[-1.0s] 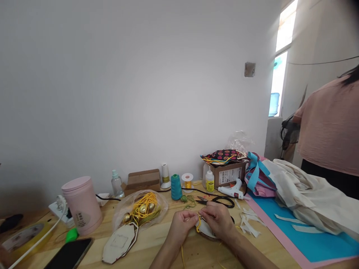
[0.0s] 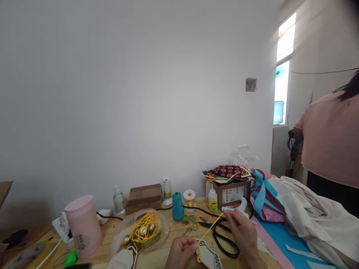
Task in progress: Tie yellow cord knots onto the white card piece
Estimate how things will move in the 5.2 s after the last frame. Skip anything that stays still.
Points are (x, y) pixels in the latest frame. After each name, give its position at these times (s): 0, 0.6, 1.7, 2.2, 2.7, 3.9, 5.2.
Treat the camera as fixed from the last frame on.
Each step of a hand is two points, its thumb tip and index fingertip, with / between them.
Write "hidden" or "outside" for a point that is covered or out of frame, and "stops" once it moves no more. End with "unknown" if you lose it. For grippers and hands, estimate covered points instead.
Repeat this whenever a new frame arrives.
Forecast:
white fan-shaped card piece: (211, 257) (212, 253) (206, 254) (208, 252) (210, 251) (212, 250) (204, 236)
right hand: (226, 212)/(224, 214) (223, 219)/(219, 214) (205, 238)/(205, 248) (202, 235)/(206, 247) (203, 231)/(206, 244) (209, 226)/(208, 241) (203, 240)/(200, 242)

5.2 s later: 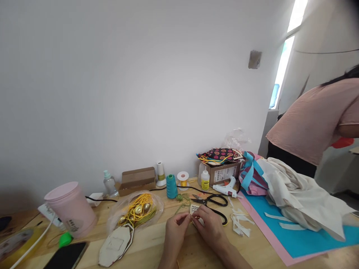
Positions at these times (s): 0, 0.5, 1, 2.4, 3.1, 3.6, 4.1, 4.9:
white fan-shaped card piece: (196, 213) (200, 220) (200, 221) (197, 219) (198, 221) (201, 219) (201, 222) (195, 216)
left hand: (192, 214)/(193, 214) (190, 213)/(190, 213) (190, 214)/(191, 214) (190, 213)/(189, 217) (190, 218)/(193, 213) (196, 219)/(198, 218) (194, 218)/(195, 223) (191, 216)/(192, 226)
right hand: (196, 216)/(193, 218) (218, 197)/(214, 189) (235, 207)/(232, 198) (197, 216)/(196, 218) (196, 211)/(196, 216) (203, 199)/(205, 204) (201, 202)/(198, 210) (190, 217)/(188, 215)

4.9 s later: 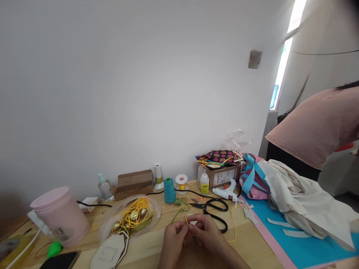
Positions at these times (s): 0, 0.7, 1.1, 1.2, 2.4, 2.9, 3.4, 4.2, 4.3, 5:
yellow cord: (187, 222) (187, 222) (188, 223) (188, 224) (189, 226) (188, 223) (187, 222) (191, 223) (190, 225) (191, 229)
left hand: (189, 223)/(191, 234) (190, 222)/(192, 235) (188, 224)/(190, 235) (189, 225)/(190, 235) (190, 224)/(191, 222) (188, 221)/(187, 221) (190, 222)/(188, 218) (192, 224)/(192, 222) stops
right hand: (188, 225)/(185, 222) (191, 227)/(187, 220) (192, 227)/(187, 225) (192, 227)/(188, 225) (193, 225)/(189, 223) (193, 224)/(188, 223) (192, 224)/(187, 223) (197, 225)/(194, 227) (197, 225)/(193, 228) (200, 182)/(205, 179)

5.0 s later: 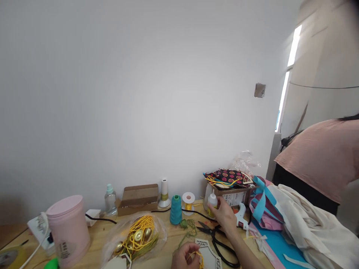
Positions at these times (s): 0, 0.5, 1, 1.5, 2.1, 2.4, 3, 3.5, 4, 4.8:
yellow cord: (200, 259) (201, 256) (198, 254) (196, 251) (202, 253) (202, 256) (201, 259) (202, 261) (203, 261) (205, 266)
white fan-shaped card piece: (209, 256) (209, 256) (209, 256) (205, 254) (207, 262) (207, 264) (205, 252) (207, 255) (208, 256) (212, 267)
right hand: (211, 203)/(215, 199) (213, 212)/(213, 201) (215, 207)/(216, 197) (202, 257)/(200, 242) (204, 245)/(201, 248) (206, 247)/(203, 247) (204, 252)/(201, 255) (208, 255)/(205, 258) (208, 256)/(205, 257) (207, 255)/(207, 259)

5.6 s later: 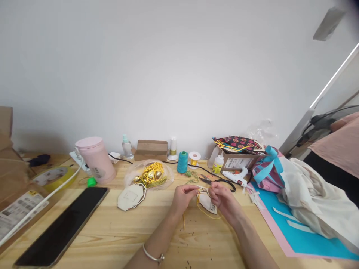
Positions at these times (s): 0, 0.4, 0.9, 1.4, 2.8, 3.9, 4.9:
white fan-shaped card piece: (207, 201) (207, 200) (201, 194) (205, 199) stops
right hand: (214, 188)/(213, 188) (271, 181)/(267, 181) (196, 197)/(199, 188) (200, 189)/(199, 194) (207, 184)/(205, 187) (207, 192)/(201, 184) (203, 187)/(200, 186)

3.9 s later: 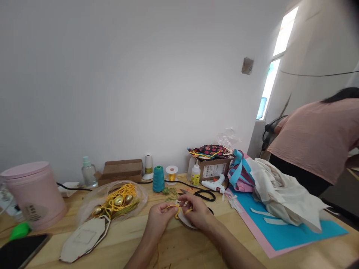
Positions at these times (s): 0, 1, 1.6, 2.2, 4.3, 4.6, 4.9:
right hand: (186, 208)/(179, 200) (180, 202)/(178, 202) (181, 199)/(181, 203) (182, 198)/(182, 202) (182, 198)/(180, 203) (178, 208)/(178, 214) (181, 208)/(181, 214)

